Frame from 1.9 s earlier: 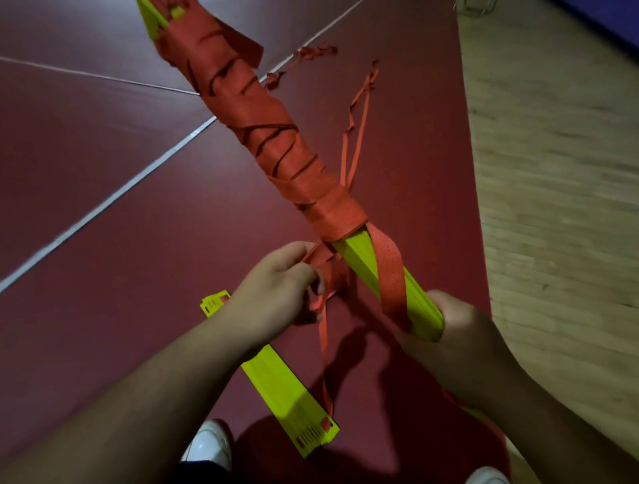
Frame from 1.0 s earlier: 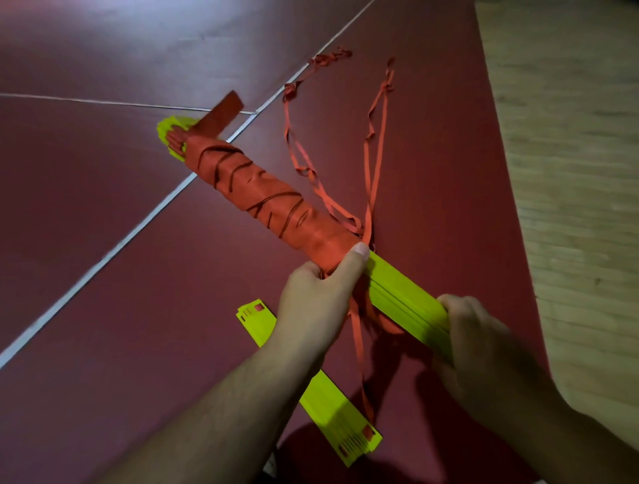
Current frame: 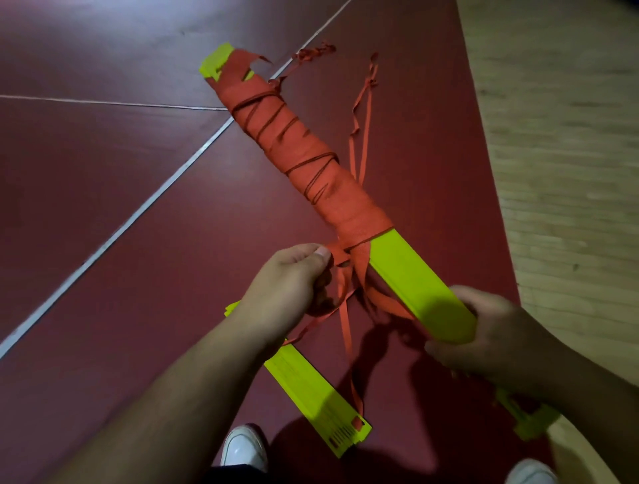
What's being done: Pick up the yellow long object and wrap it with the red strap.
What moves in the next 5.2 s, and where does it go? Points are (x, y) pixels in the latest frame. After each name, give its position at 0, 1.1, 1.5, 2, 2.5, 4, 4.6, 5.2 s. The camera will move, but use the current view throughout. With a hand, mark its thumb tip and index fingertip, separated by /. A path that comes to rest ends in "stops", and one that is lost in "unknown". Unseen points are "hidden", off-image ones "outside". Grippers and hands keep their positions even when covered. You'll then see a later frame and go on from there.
bundle of long yellow slats: (369, 230) (349, 248) (364, 228) (365, 241) (334, 254) (343, 258) (371, 241) (335, 246)
red strap: (344, 210) (330, 219) (344, 203) (346, 217) (315, 235) (324, 238) (353, 222) (317, 226)
left hand: (329, 250)/(333, 278) (361, 251)/(345, 276) (330, 257)/(338, 251) (379, 279)/(365, 297) (358, 255)/(357, 300) (366, 263)/(351, 293) (369, 298)/(364, 297) (343, 244)/(329, 282)
right hand: (423, 350)/(426, 318) (398, 391)/(386, 352) (414, 367)/(413, 333) (408, 341)/(430, 311) (388, 343)/(405, 295) (397, 377)/(401, 335) (417, 327)/(435, 294) (392, 387)/(385, 322)

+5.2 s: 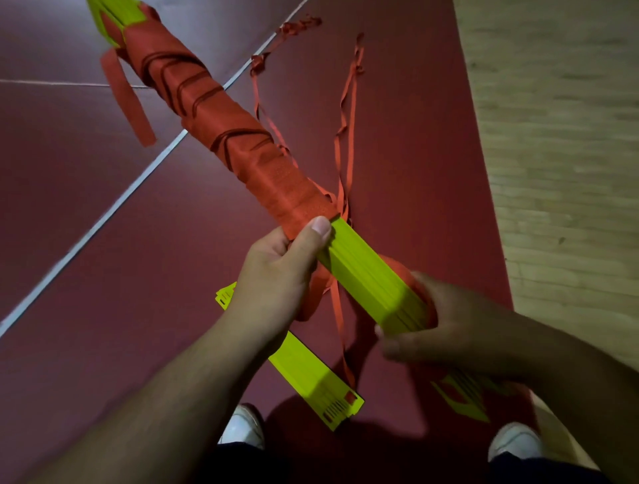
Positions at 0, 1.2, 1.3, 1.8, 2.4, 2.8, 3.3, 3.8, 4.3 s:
bundle of long yellow slats: (315, 220) (498, 282) (507, 278) (486, 274) (486, 266) (514, 292) (514, 278) (511, 275) (492, 269)
red strap: (295, 200) (477, 322) (484, 317) (468, 310) (459, 308) (488, 336) (490, 326) (485, 322) (473, 313)
left hand: (322, 217)/(310, 257) (431, 399)/(426, 361) (413, 369)/(417, 345) (406, 350)/(400, 364) (484, 388)/(408, 343) (473, 417)/(448, 390) (390, 350)/(418, 354) (371, 356)/(402, 367) (480, 402)/(409, 380)
right hand: (373, 359)/(369, 296) (480, 231)/(478, 237) (491, 226)/(493, 232) (468, 215)/(478, 213) (501, 188)/(490, 216) (524, 218)/(482, 209) (506, 202)/(497, 217) (500, 203)/(491, 216) (480, 211)/(487, 199)

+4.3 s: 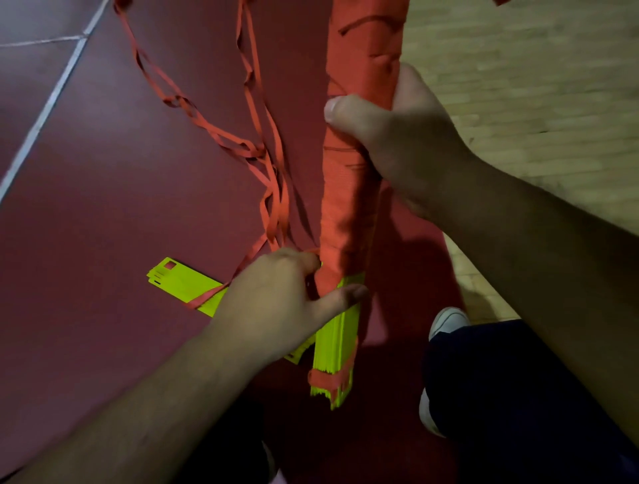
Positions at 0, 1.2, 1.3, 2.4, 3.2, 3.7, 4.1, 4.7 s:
bundle of long yellow slats: (352, 165) (385, 155) (386, 155) (373, 147) (364, 152) (360, 181) (367, 172) (357, 171)
red strap: (345, 215) (373, 211) (378, 211) (355, 203) (338, 208) (357, 222) (358, 218) (346, 216)
left hand: (363, 294)/(305, 296) (241, 255)/(265, 234) (243, 261)/(277, 242) (326, 279)/(297, 290) (330, 279)/(278, 264) (316, 271)/(301, 288) (317, 272)/(308, 293) (365, 294)/(314, 271)
right hand: (324, 102)/(342, 91) (355, 69)/(400, 58) (358, 75)/(400, 58) (361, 72)/(385, 81) (363, 56)/(363, 97) (347, 86)/(328, 123) (340, 105)/(342, 111) (326, 89)/(350, 111)

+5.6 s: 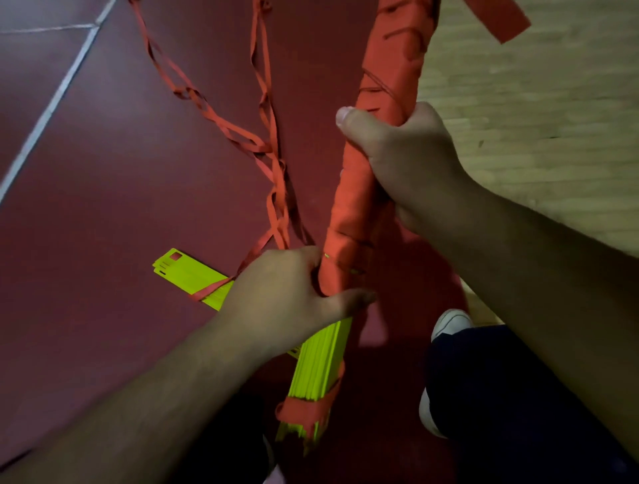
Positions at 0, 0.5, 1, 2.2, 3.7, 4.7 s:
red strap: (352, 220) (363, 220) (361, 223) (356, 224) (352, 234) (349, 225)
left hand: (373, 292)/(327, 289) (363, 298)/(335, 282) (375, 289)/(331, 287) (377, 295)/(326, 283) (372, 320)/(348, 319) (352, 294)/(306, 293)
right hand: (335, 98)/(364, 115) (346, 79)/(339, 118) (335, 101)/(342, 126) (353, 85)/(375, 109) (337, 95)/(336, 121) (336, 122)/(343, 131)

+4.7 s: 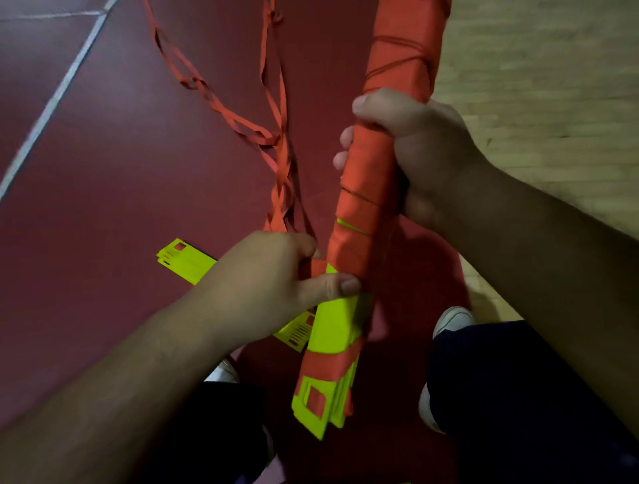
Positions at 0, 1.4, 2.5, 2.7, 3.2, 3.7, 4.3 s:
bundle of long yellow slats: (371, 170) (370, 179) (379, 174) (381, 167) (378, 165) (383, 168) (374, 156)
red strap: (359, 215) (359, 229) (362, 224) (364, 218) (362, 216) (365, 214) (360, 209)
left hand: (362, 283)/(314, 282) (380, 294)/(348, 293) (360, 320)/(340, 311) (358, 310)/(338, 296) (366, 287)/(329, 292) (372, 279)/(330, 276) (360, 255)/(317, 285)
right hand: (350, 110)/(357, 119) (358, 82)/(353, 87) (371, 71)/(359, 96) (365, 82)/(363, 109) (360, 79)/(366, 106) (369, 71)/(370, 112) (355, 102)/(352, 114)

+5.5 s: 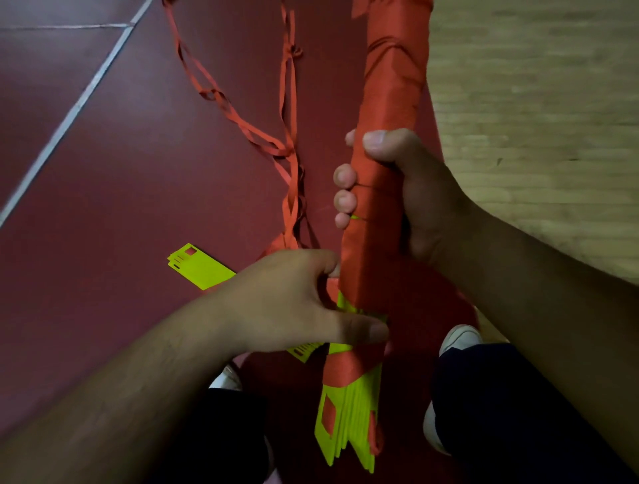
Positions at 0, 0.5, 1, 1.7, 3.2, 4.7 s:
bundle of long yellow slats: (377, 190) (372, 184) (390, 192) (392, 182) (387, 187) (388, 186)
red strap: (369, 239) (362, 233) (381, 241) (383, 230) (372, 234) (375, 234)
left hand: (385, 324)/(359, 301) (411, 304)/(345, 281) (399, 313)/(382, 314) (411, 296)/(342, 289) (395, 289)/(363, 295) (373, 293)/(320, 306)
right hand: (360, 140)/(348, 155) (341, 136)/(361, 138) (368, 133)/(360, 138) (370, 130)/(383, 128) (401, 75)/(369, 97) (366, 115)/(363, 141)

